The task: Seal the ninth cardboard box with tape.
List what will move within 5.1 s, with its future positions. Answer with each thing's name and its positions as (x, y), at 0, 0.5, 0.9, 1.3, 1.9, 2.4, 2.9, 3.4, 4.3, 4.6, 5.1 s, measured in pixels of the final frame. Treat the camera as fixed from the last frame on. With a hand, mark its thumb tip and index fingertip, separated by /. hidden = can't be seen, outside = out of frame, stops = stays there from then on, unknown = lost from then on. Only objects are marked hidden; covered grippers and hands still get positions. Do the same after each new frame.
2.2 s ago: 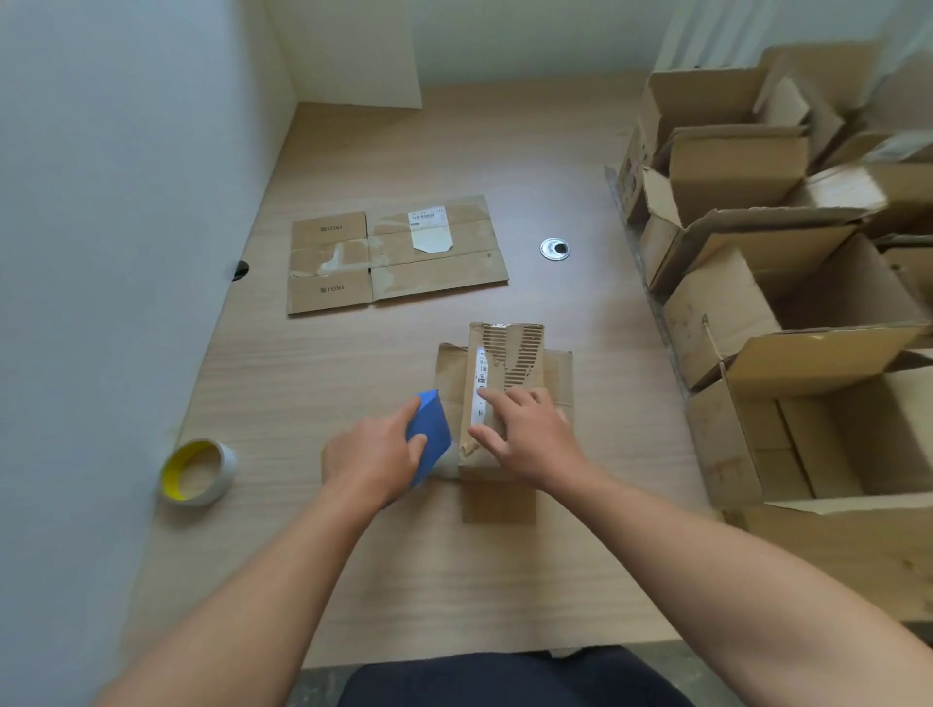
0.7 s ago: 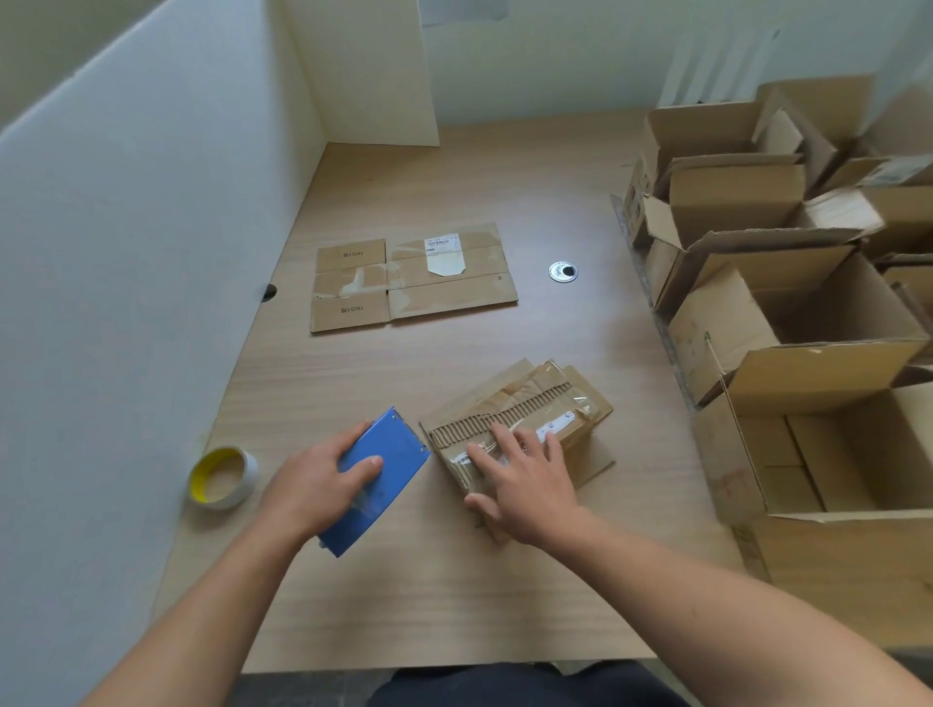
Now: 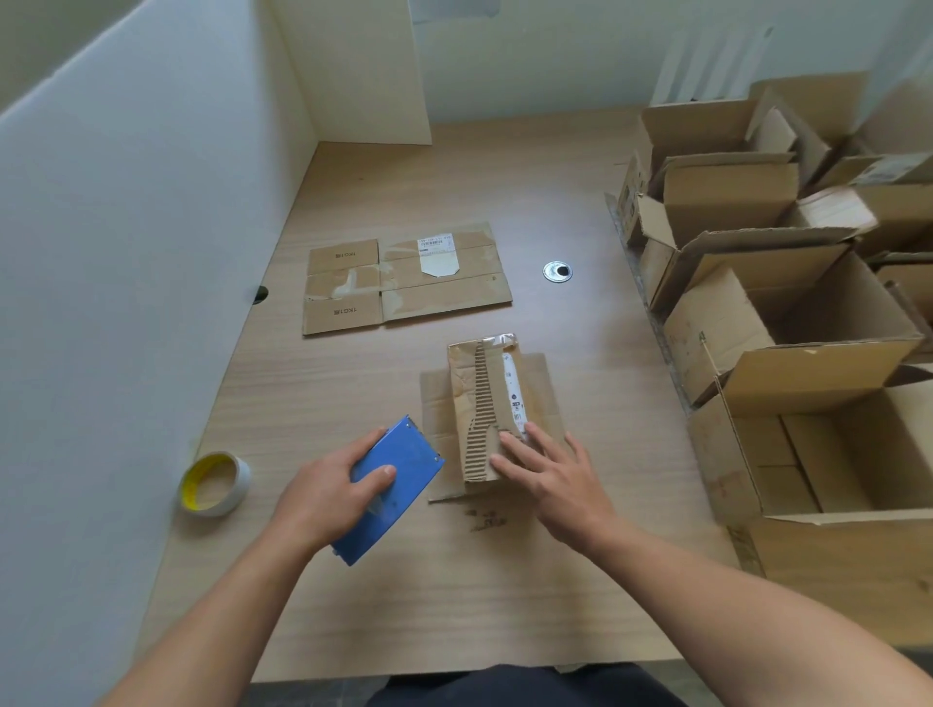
small cardboard box with torn corrugated patch: (488, 408) (488, 401) (490, 398) (490, 396) (498, 404) (498, 404) (498, 404) (482, 399) (456, 388) stops
blue tape dispenser: (386, 488) (419, 454) (432, 446) (450, 469) (428, 493) (426, 496) (425, 491) (422, 484) (381, 459) (401, 438) (393, 432)
left hand: (384, 461)/(385, 422) (414, 477)/(420, 422) (423, 473)/(439, 425) (433, 491)/(445, 435) (428, 479)/(450, 450) (434, 475)/(448, 456) (434, 472)/(442, 447) (433, 466)/(447, 446) (382, 469)/(390, 427) (415, 450)/(416, 409) (402, 440)/(396, 402)
right hand: (549, 498)/(494, 457) (496, 430)/(492, 398) (479, 430)/(465, 387) (494, 439)/(501, 445) (563, 440)/(585, 460) (552, 456)/(562, 470) (548, 454)/(547, 471) (535, 453)/(533, 428) (500, 465)/(486, 422) (490, 466)/(481, 420) (481, 450)/(474, 412)

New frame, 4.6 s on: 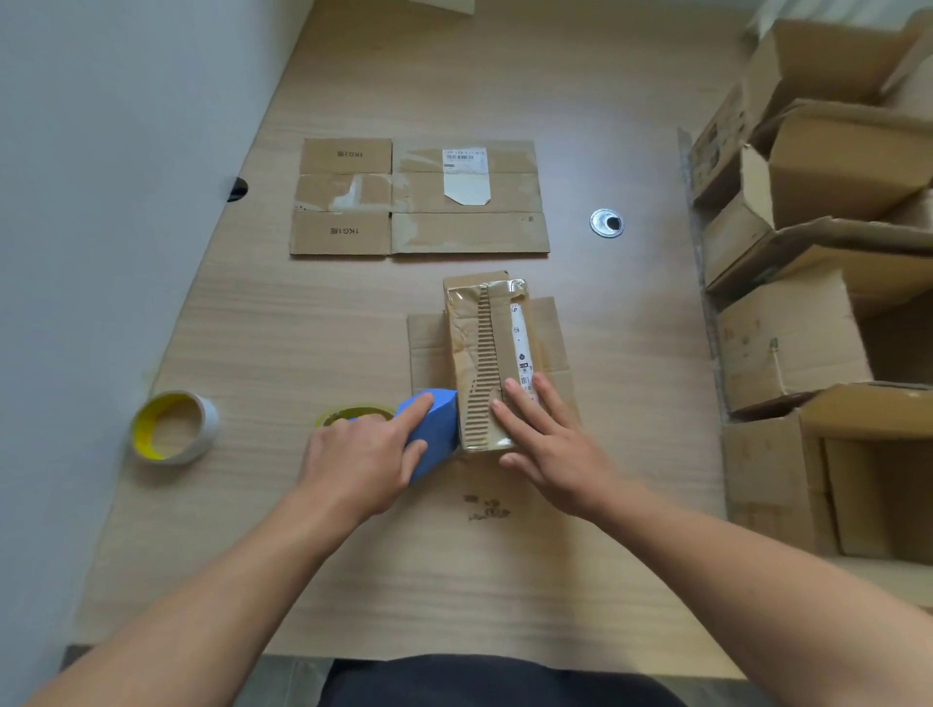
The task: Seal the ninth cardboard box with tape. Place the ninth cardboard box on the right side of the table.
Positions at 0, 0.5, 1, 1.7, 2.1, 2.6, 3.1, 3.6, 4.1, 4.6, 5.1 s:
small cardboard box with torn corrugated patch: (490, 364) (493, 373) (505, 376) (531, 371) (547, 388) (570, 443) (568, 475) (587, 472) (570, 543) (543, 535) (512, 539)
blue tape dispenser: (415, 434) (405, 417) (346, 415) (327, 436) stops
left hand: (422, 431)/(428, 381) (408, 416)/(404, 368) (365, 445)/(340, 388) (486, 431)/(458, 389) (479, 416)/(458, 378) (449, 418)/(470, 386) (426, 399)/(436, 383) (485, 432)/(465, 388) (408, 478)/(456, 503) (465, 520)/(428, 445) (389, 489)/(363, 435)
right hand: (503, 453)/(500, 399) (498, 438)/(495, 391) (518, 430)/(553, 391) (545, 425)/(554, 388) (530, 454)/(531, 417) (641, 372)/(622, 373) (649, 426)/(650, 394) (652, 425)/(632, 412) (645, 459)/(619, 450) (656, 517)/(638, 456) (509, 604)/(504, 540)

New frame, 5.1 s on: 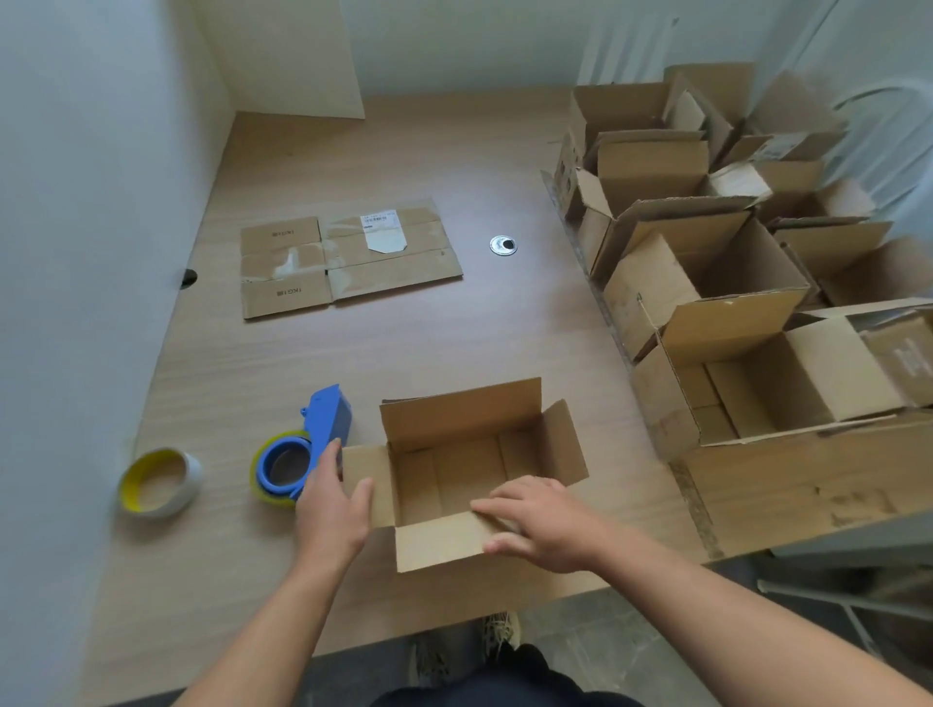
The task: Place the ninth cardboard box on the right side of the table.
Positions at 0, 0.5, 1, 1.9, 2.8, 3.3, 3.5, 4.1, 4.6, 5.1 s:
small cardboard box with torn corrugated patch: (466, 469) (469, 469) (501, 475) (587, 498) (628, 533) (751, 589) (808, 590) outside (900, 465) (906, 456)
large open cardboard box with red tape stripe: (751, 376) (751, 376) (751, 376) (751, 376) (751, 376) (751, 376) (751, 376) (754, 384) (718, 382) (712, 383)
left hand: (365, 477)/(333, 440) (397, 440)/(380, 396) (416, 468)/(416, 426) (562, 536)/(528, 493) (617, 647)/(592, 578) (784, 661)/(753, 596) (847, 665)/(819, 599) (925, 514)/(903, 455) (839, 482)/(826, 427) (783, 476)/(784, 428)
right hand: (483, 536)/(471, 496) (463, 551)/(457, 510) (521, 527)/(523, 519) (768, 554)/(785, 496) (720, 607)/(722, 602) (893, 659)/(900, 632) outside outside outside outside

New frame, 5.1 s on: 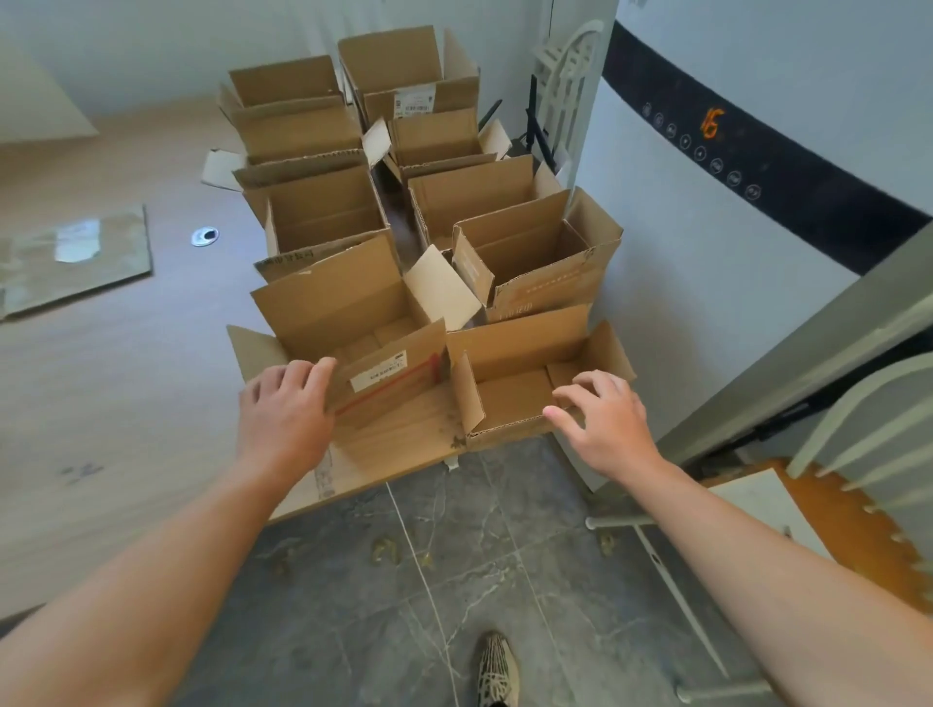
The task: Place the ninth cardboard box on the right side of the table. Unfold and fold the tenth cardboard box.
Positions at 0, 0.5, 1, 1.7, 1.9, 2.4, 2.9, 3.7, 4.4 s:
cardboard box with white shipping label and 1KG print: (70, 259) (70, 259) (70, 259) (70, 259) (70, 259) (70, 259) (78, 289) (31, 284) (19, 344)
large open cardboard box with red tape stripe: (350, 332) (357, 317) (366, 314) stops
left hand: (325, 405)/(325, 360) (294, 363)/(308, 348) (197, 394)/(191, 354) outside outside outside outside outside outside
right hand: (549, 406)/(554, 396) (531, 388)/(544, 373) (303, 377)/(330, 362) outside/(16, 330) outside/(24, 297) (43, 254)/(74, 253) (91, 242)/(131, 230) (44, 228)/(68, 226) outside/(42, 261)

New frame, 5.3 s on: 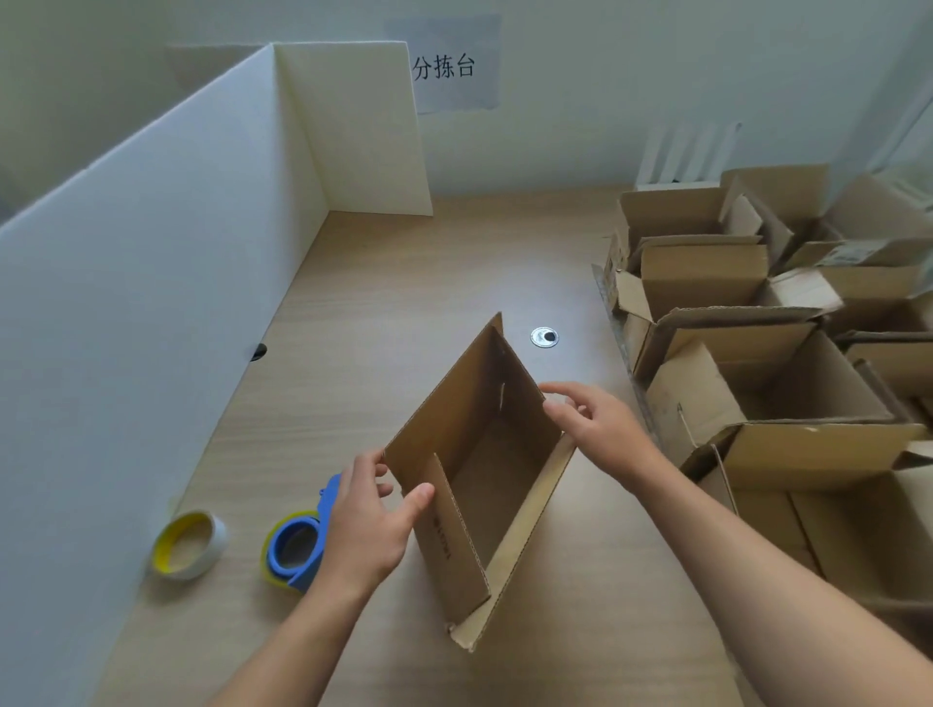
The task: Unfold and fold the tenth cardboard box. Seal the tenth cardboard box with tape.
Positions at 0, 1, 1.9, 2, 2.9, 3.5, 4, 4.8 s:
blue tape dispenser: (303, 539) (303, 539) (303, 539) (303, 539) (303, 539) (303, 539) (303, 539) (275, 516)
cardboard box with white shipping label and 1KG print: (481, 474) (472, 458) (473, 455) (476, 457) (476, 463) (463, 462) (475, 500) (470, 534)
left hand: (426, 484)/(391, 454) (414, 433)/(399, 437) (406, 466)/(412, 435) (393, 455)/(409, 437) (419, 466)/(415, 441) (405, 463)/(396, 428) (410, 528)/(399, 481) (346, 526)/(326, 478)
right hand: (546, 397)/(537, 386) (545, 451)/(536, 444) (541, 461)/(541, 445) (549, 440)/(556, 421) (544, 437)/(583, 389) (453, 459)/(456, 420) (458, 512)/(461, 471) (449, 527)/(453, 491)

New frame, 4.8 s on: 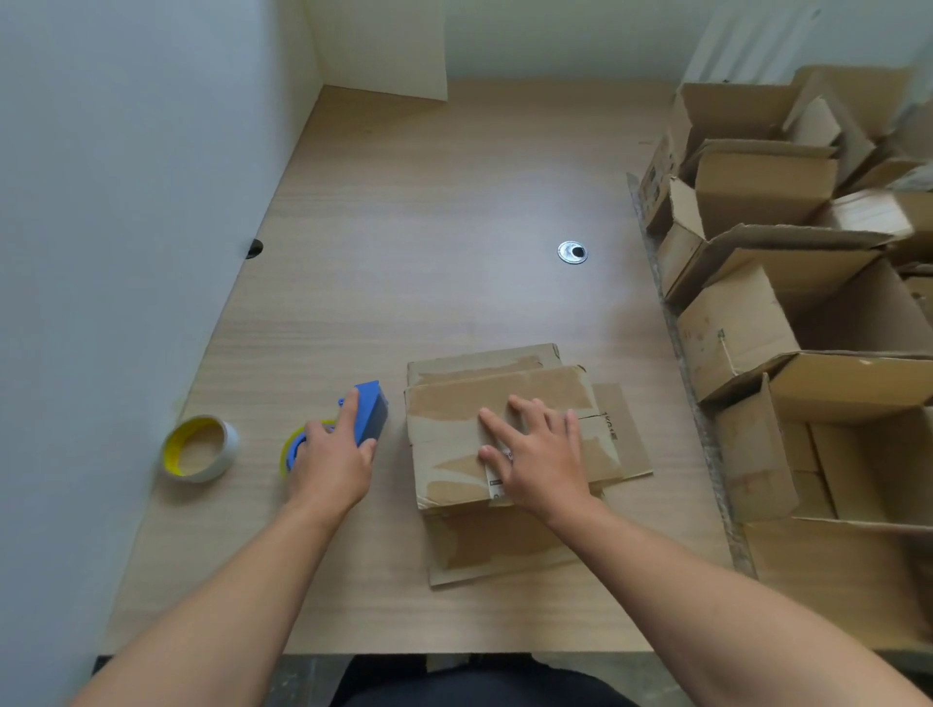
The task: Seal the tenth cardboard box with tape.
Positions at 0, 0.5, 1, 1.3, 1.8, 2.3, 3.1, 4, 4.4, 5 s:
blue tape dispenser: (347, 426) (374, 400) (497, 424) (516, 422) (523, 417) (520, 417) (504, 413) (503, 407) (519, 420) (523, 429)
cardboard box with white shipping label and 1KG print: (503, 449) (510, 446) (531, 457) stops
left hand: (371, 436)/(348, 387) (360, 408)/(344, 350) (473, 457)/(505, 408) (490, 457)/(522, 429) (477, 431)/(527, 437) (466, 442)/(533, 433) (440, 433)/(514, 436) (449, 449)/(522, 411) (475, 458)/(527, 410) (475, 444)/(520, 393)
right hand: (482, 441)/(484, 406) (504, 434)/(496, 404) (537, 422)/(537, 373) (543, 424)/(526, 394) (532, 423)/(507, 402) (521, 416)/(512, 412) (535, 425)/(519, 422) (528, 407)/(540, 417) (562, 418)/(557, 422) (572, 416)/(585, 421)

